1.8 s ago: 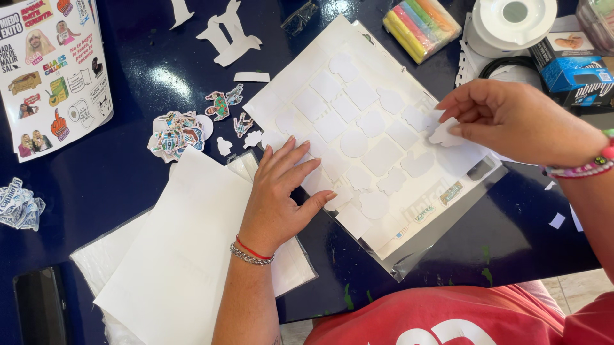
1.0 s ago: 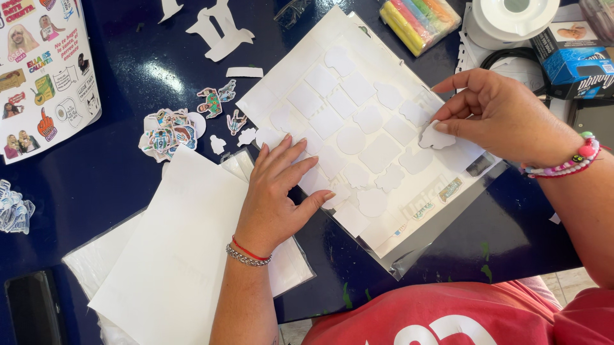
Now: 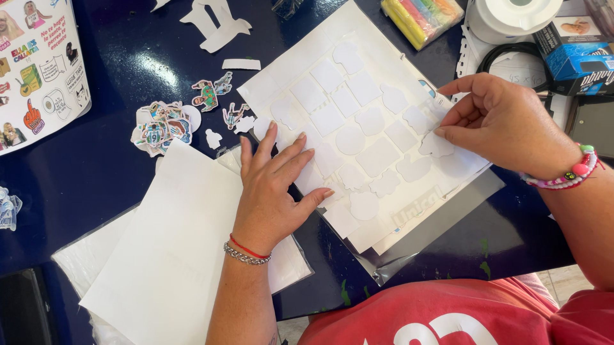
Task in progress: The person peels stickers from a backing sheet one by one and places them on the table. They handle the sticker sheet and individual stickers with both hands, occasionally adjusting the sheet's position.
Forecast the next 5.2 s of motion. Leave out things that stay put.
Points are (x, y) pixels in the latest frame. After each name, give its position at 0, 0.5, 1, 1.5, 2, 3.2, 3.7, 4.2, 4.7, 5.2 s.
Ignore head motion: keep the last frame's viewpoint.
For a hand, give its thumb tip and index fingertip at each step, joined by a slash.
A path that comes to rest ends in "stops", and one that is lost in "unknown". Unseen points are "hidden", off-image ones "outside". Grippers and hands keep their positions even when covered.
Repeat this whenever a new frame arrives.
white cloud-shaped sticker: (436, 143) (438, 146) (423, 155) stops
green footballer sticker with white back: (205, 94) (205, 94) (205, 94) (205, 94) (207, 107) (338, 176) (417, 183) (413, 188) (417, 177) (457, 151)
striped footballer sticker with white back: (234, 115) (234, 115) (234, 115) (234, 115) (234, 115) hidden (239, 136) (243, 137) (234, 141) (235, 149)
left hand: (334, 194)/(314, 156) (337, 191)/(310, 155) (335, 192)/(306, 153) (325, 189)/(302, 158) (223, 171)/(220, 151) (231, 153)/(239, 125) (241, 146)/(243, 135) (238, 146)/(236, 145) (231, 150)/(231, 137) (273, 165)/(268, 151)
right hand: (445, 133)/(444, 96) (447, 137)/(447, 96) (456, 164)/(444, 132) (438, 140)/(433, 116) (206, 122)/(184, 101) (349, 199)/(334, 186) (438, 189)/(421, 183) (432, 193)/(415, 188) (437, 177)/(423, 168) (471, 163)/(470, 158)

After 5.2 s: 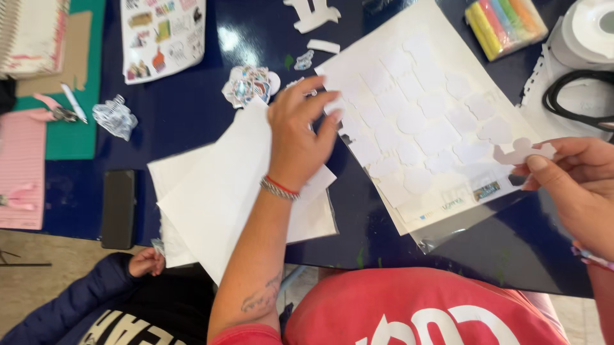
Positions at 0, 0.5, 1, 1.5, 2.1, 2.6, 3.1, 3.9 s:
green footballer sticker with white back: (522, 151) (570, 129) (568, 134) (452, 219) (434, 227) (430, 200) (425, 240) (422, 234)
left hand: (335, 119)/(335, 104) (392, 193)/(392, 178) (410, 255)/(402, 204) (401, 168)/(406, 158) (417, 187)/(418, 171) (420, 208)/(421, 199) (401, 176)/(402, 171) (399, 176)/(400, 171)
right hand: (535, 161)/(535, 156) (597, 134)/(593, 132) (597, 154)/(588, 161) (477, 220)/(469, 210) (459, 234)/(452, 221) (451, 204)/(451, 198) (446, 239)/(438, 226) (436, 231)/(435, 220)

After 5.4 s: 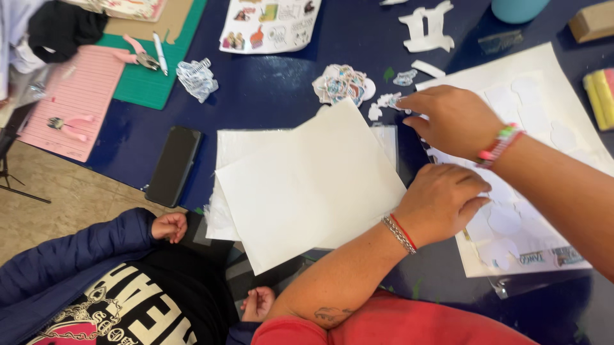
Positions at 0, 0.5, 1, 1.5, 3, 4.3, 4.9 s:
striped footballer sticker with white back: (391, 100) (421, 61) (536, 235) (525, 235) hidden hidden hidden
small white scalloped sticker: (385, 101) (385, 101) (385, 101) (385, 101) (385, 101) (540, 122) (551, 226)
left hand: (487, 200)/(486, 193) (479, 189)/(478, 183) (486, 238)/(497, 201) (486, 243)/(500, 217) (485, 245)/(499, 211) (486, 240)/(498, 210) (529, 236)/(545, 221)
right hand: (409, 123)/(400, 104) (429, 88)/(424, 71) (550, 236)/(540, 226) (535, 235)/(528, 229) (506, 177)/(511, 163) (553, 116)/(545, 114) (562, 239)/(562, 231)

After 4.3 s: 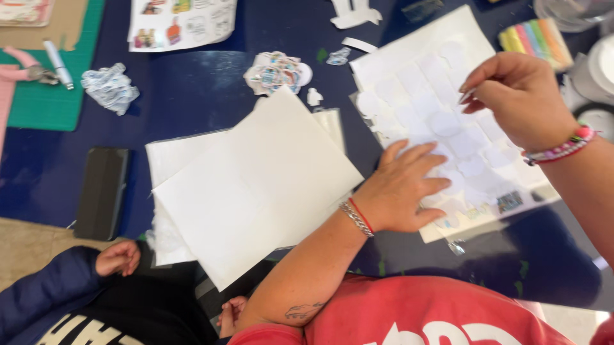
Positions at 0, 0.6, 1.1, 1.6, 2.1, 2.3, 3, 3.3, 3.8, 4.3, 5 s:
small white scalloped sticker: (467, 96) (493, 192) (482, 191) (490, 188) (488, 189) (487, 187) hidden hidden hidden (503, 184) (503, 184)
small white figure-shaped sticker: (314, 97) (314, 97) (314, 97) (314, 97) (314, 97) (314, 97) (314, 97) (315, 102) (365, 83) (519, 179) (517, 173)
left hand: (440, 217)/(446, 186) (476, 206)/(487, 189) (469, 195)/(470, 188) (462, 232)/(455, 226) (461, 240)/(453, 229) (461, 240)/(450, 229) (463, 247)/(446, 232) (459, 246)/(437, 229) (452, 239)/(441, 221) (456, 218)/(459, 205) (467, 219)/(469, 205)
right hand: (477, 88)/(470, 87) (504, 203)/(503, 196) (499, 203)/(494, 187) (503, 190)/(500, 185) (498, 189)/(497, 184) (494, 190)/(506, 188) (381, 128)/(380, 119) (320, 116)/(320, 93) (367, 86)/(370, 79) (526, 182)/(519, 176) (516, 176)/(517, 173)

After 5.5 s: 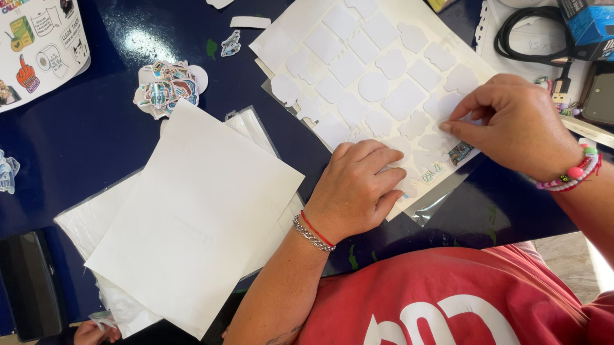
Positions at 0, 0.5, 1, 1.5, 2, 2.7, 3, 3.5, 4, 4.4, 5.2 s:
small white figure-shaped sticker: (444, 127) (440, 142) stops
small bunch of printed stickers: hidden hidden hidden (148, 109) (277, 148) (365, 181) (350, 179) (340, 166) (339, 163) (340, 166) (355, 171)
white rounded sticker: hidden hidden hidden hidden hidden hidden (508, 91) (573, 47) (495, 45) (490, 50) (494, 44)
left hand: (399, 194)/(400, 181) (396, 195)/(398, 182) (388, 182)/(375, 147) (386, 190)/(375, 161) (245, 134)/(297, 99) (347, 139)/(388, 142) (351, 145)/(370, 141) (355, 152)/(370, 144) (361, 154)/(373, 148) (362, 157)/(375, 151) (378, 177)/(379, 159)
right hand: (452, 130)/(465, 119) (455, 148)/(477, 137) (320, 104)/(315, 91) (159, 105)/(150, 99) (323, 161)/(281, 147) (391, 225)/(371, 209) (514, 101)/(521, 82) (584, 52)/(606, 36) (487, 91)/(491, 46) (487, 87)/(487, 49) (498, 93)/(493, 49)

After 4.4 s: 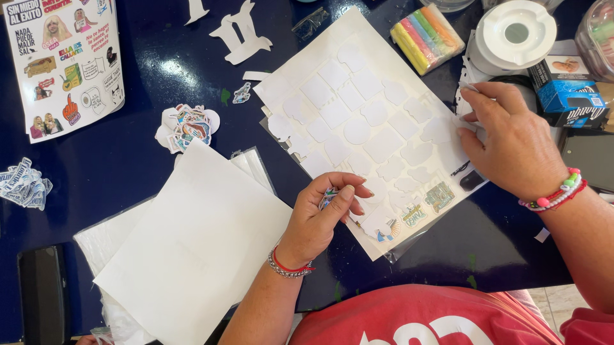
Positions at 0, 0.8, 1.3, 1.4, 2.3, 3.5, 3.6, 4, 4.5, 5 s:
small bunch of printed stickers: (328, 198) (342, 203) (351, 206) (351, 207) (337, 211) stops
white rounded sticker: (466, 98) (472, 92) (488, 90) (479, 97) (448, 153) (434, 176) stops
left hand: (349, 190)/(362, 185) (365, 210)/(365, 193) (358, 205)/(363, 192) (359, 202)/(363, 191) (363, 204)/(359, 202) stops
right hand: (466, 130)/(464, 97) (478, 135)/(471, 96) (492, 136)/(490, 96) (483, 143)/(479, 101) (458, 160)/(459, 139) (441, 175)/(445, 167) (439, 174)/(445, 167) (438, 173)/(445, 161) (452, 195)/(430, 168) (419, 208)/(406, 178)

